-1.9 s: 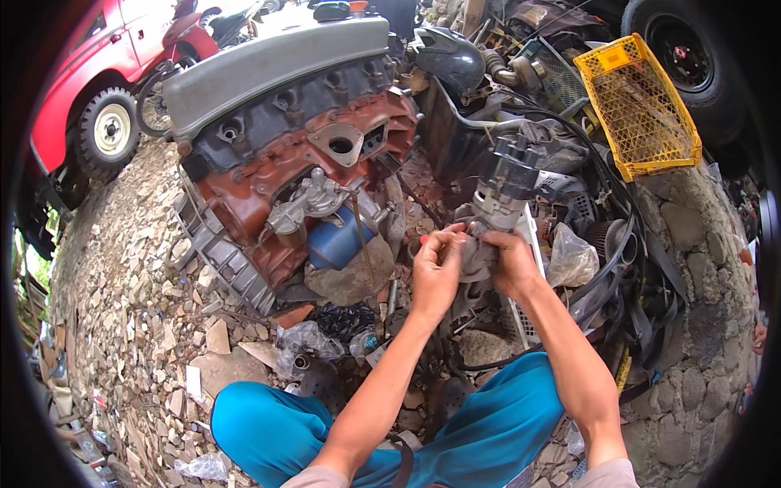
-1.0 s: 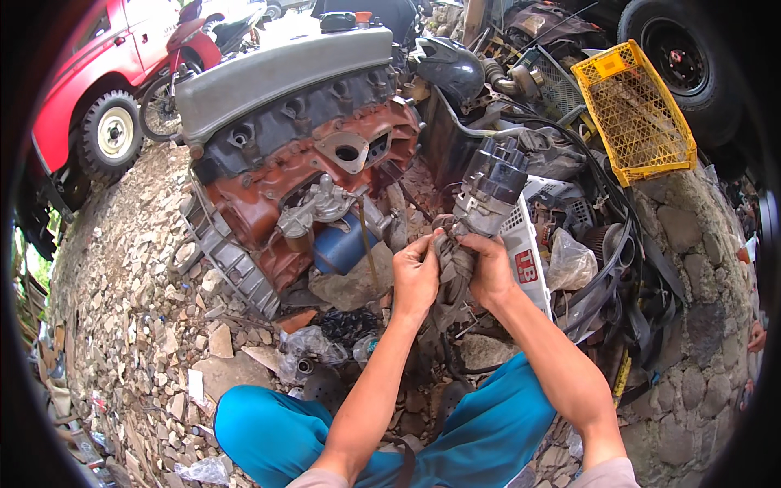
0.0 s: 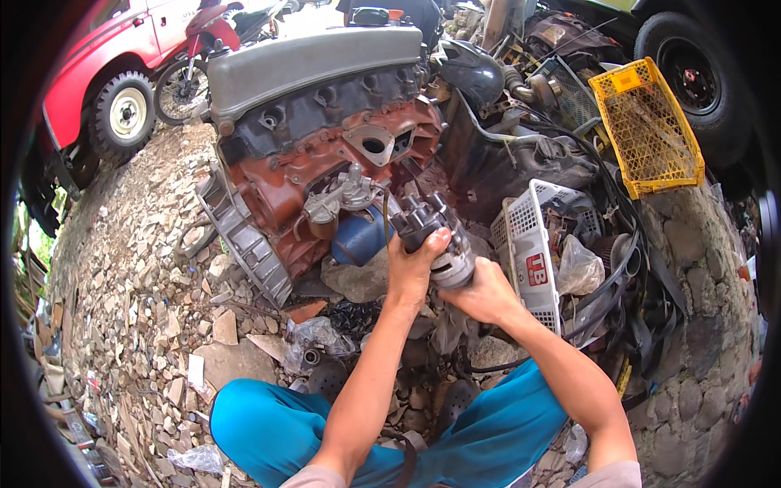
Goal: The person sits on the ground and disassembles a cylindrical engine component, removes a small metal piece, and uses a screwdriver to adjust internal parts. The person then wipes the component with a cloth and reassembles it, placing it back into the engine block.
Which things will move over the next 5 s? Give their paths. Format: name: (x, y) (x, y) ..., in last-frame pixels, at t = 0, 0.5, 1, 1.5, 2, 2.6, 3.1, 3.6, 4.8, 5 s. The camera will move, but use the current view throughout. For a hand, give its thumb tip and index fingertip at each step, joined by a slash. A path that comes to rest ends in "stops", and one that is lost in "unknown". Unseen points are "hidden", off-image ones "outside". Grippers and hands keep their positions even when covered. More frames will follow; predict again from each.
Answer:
ignition distributor with black cap: (439, 249) (438, 253) (446, 257) (404, 248) (416, 248) (412, 250) (427, 261) (421, 259) (412, 261) (412, 260)
gray-brown cloth rag: (454, 327) (445, 332) (461, 328) (499, 255) (457, 293) (480, 271) (499, 237) (481, 268) (431, 319) (466, 284)
left hand: (445, 234)/(435, 221) (440, 232)/(426, 224) (440, 238)/(440, 233) (383, 220)/(388, 219) (403, 224)/(396, 220) (388, 218)/(387, 216) (407, 220)/(421, 223) (398, 222)/(408, 224) (393, 228)/(398, 228) (378, 222)/(400, 222)
right hand: (443, 295)/(447, 282) (441, 298)/(439, 277) (462, 299)/(454, 287) (525, 210)/(509, 215) (464, 266)/(450, 262) (492, 231)/(487, 230) (496, 218)/(491, 225) (466, 279)/(464, 273) (446, 306)/(435, 293) (451, 277)/(448, 271)

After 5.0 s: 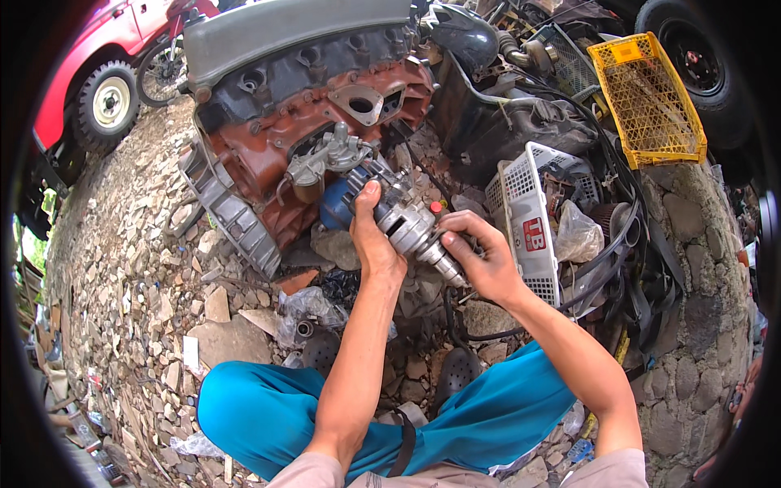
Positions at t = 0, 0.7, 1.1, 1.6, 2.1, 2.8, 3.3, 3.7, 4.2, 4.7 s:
ignition distributor with black cap: (403, 222) (425, 212) (412, 216) (400, 213) (418, 227) (411, 216) (398, 208) (379, 186) (413, 208) (420, 208)
gray-brown cloth rag: (461, 246) (484, 248) (479, 223) (442, 256) (446, 323) (456, 298) (537, 223) (412, 203) (443, 234) (457, 203)
left hand: (365, 182)/(389, 183) (382, 194)/(426, 177) (370, 190)/(393, 185) (347, 193)/(378, 185) (373, 200)/(409, 188) (357, 190)/(400, 178) (352, 185)/(366, 177) (413, 206)/(405, 185) (404, 193)/(398, 187) (429, 204)/(412, 194)
right hand: (445, 239)/(442, 233) (461, 252)/(472, 228) (505, 198)/(507, 193) (440, 247)/(444, 214) (432, 300)/(423, 263) (453, 267)/(436, 230) (629, 191)/(584, 145) (411, 221)/(450, 152) (453, 199)/(444, 181) (455, 205)/(440, 191)

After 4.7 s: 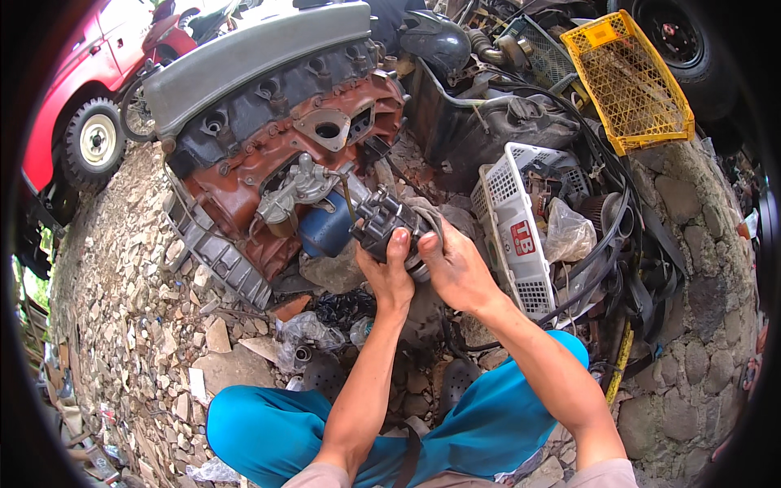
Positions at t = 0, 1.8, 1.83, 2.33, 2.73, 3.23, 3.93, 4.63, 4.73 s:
ignition distributor with black cap: (393, 233) (438, 211) (441, 205) (382, 168) (369, 174) (410, 188) (382, 163) (393, 191) (380, 169)
gray-brown cloth rag: (427, 226) (454, 276) (452, 273) (421, 209) (500, 239) (472, 183) (409, 184) (468, 187) (408, 187)
left hand: (400, 229)/(385, 218) (426, 186)/(432, 177) (425, 171)/(434, 168) (376, 140)/(379, 143) (324, 137)/(355, 140) (356, 144)/(410, 155) (340, 156)/(388, 156) (326, 142)/(391, 140) (323, 149)/(382, 142)
right hand: (422, 230)/(411, 213) (431, 272)/(448, 230) (432, 261)/(450, 222) (407, 232)/(435, 195) (535, 189)/(525, 181) (481, 169)/(487, 140) (349, 257)/(382, 170) (522, 186)/(508, 121) (418, 213)/(436, 143)

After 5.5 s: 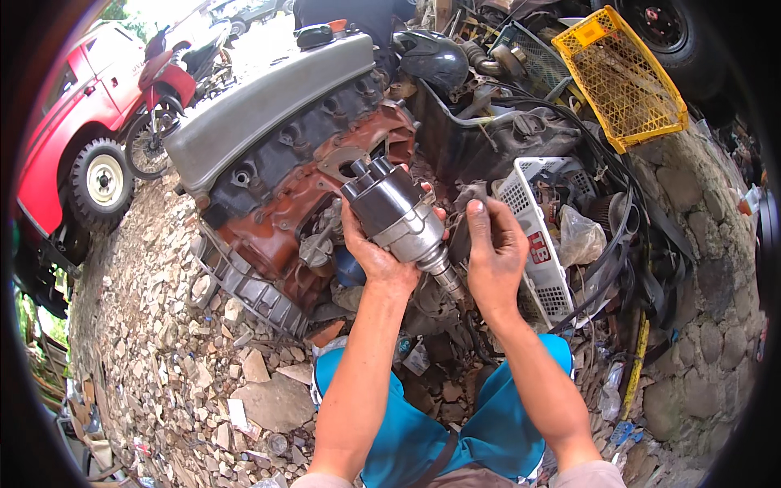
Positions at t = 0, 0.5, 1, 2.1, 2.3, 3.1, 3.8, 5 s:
ignition distributor with black cap: (403, 224) (429, 224) (393, 213) (435, 220) (431, 215) (407, 209) (411, 223) (412, 233)
gray-brown cloth rag: (465, 226) (467, 228) (432, 221) (485, 217) (470, 229) (430, 233) (476, 218) (448, 216)
left hand: (349, 197)/(404, 170) (375, 196)/(424, 180) (349, 208)/(392, 198) (381, 196)/(423, 187) (384, 198)/(427, 195) (364, 195)/(400, 200) (359, 185)/(402, 189) (354, 205)/(418, 172)
right hand: (469, 208)/(465, 200) (465, 227)/(467, 213) (398, 266)/(410, 224) (478, 210)/(479, 205) (460, 224)/(465, 210) (428, 255)/(424, 230) (509, 192)/(504, 187) (451, 217)/(444, 195)

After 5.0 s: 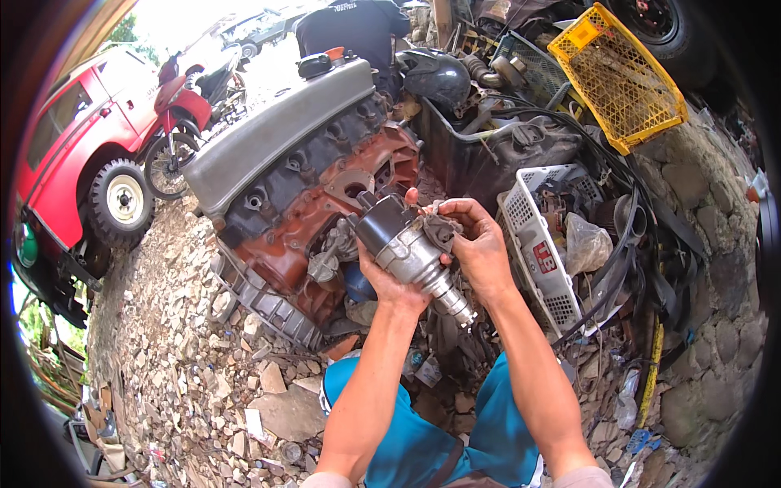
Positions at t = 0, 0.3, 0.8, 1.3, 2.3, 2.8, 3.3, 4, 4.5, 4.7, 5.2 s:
ignition distributor with black cap: (406, 249) (410, 247) (415, 249) (426, 245) (524, 226) (502, 240) (463, 234) (450, 247) (434, 227) (433, 226) (442, 215)
gray-brown cloth rag: (441, 232) (450, 225) (444, 315) (435, 321) (449, 268) (423, 246) (445, 250) (439, 295) (418, 253) (412, 256) (434, 253)
left hand: (352, 225)/(410, 192) (364, 218)/(414, 193) (369, 213)/(402, 209) (413, 211)/(384, 186) (436, 241)/(449, 232) (389, 235)/(419, 203) (436, 224)/(431, 232) (397, 217)/(444, 212) (373, 219)/(424, 211) (375, 221)/(412, 217) (430, 219)/(430, 217)
right hand: (443, 232)/(436, 212) (443, 228)/(422, 212) (448, 218)/(418, 226) (442, 212)/(410, 219) (565, 189)/(514, 186) (540, 192)/(489, 191) (480, 206)/(448, 215) (491, 228)/(487, 234) (440, 256)/(448, 261) (455, 238)/(444, 272) (456, 249)/(452, 272)

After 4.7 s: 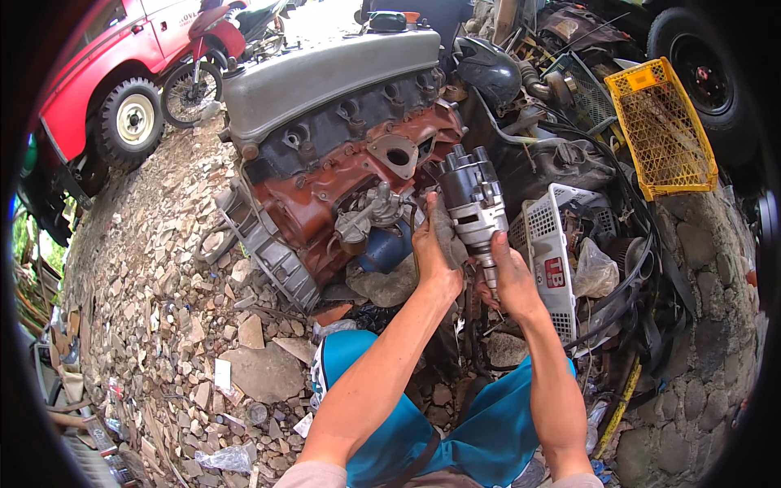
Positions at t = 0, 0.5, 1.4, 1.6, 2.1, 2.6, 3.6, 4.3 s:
ignition distributor with black cap: (477, 213) (486, 206) (504, 222) (511, 225) (492, 218) (522, 206) (485, 229) (485, 261)
gray-brown cloth rag: (447, 238) (473, 240) (459, 243) (468, 248) (461, 243) (487, 243) (467, 225) (480, 294)
left hand: (422, 193)/(454, 199) (485, 206)/(474, 204) (508, 222)/(508, 229) (501, 226)/(509, 238) (503, 231)/(490, 244) (484, 228)/(470, 258) (492, 249)/(475, 199) (493, 235)/(490, 227)
right hand: (500, 231)/(472, 262) (494, 242)/(478, 263) (494, 275)/(495, 259) (504, 274)/(494, 272) (482, 252)/(484, 241) (509, 239)/(520, 234) (490, 272)/(512, 255) (502, 289)/(515, 260)

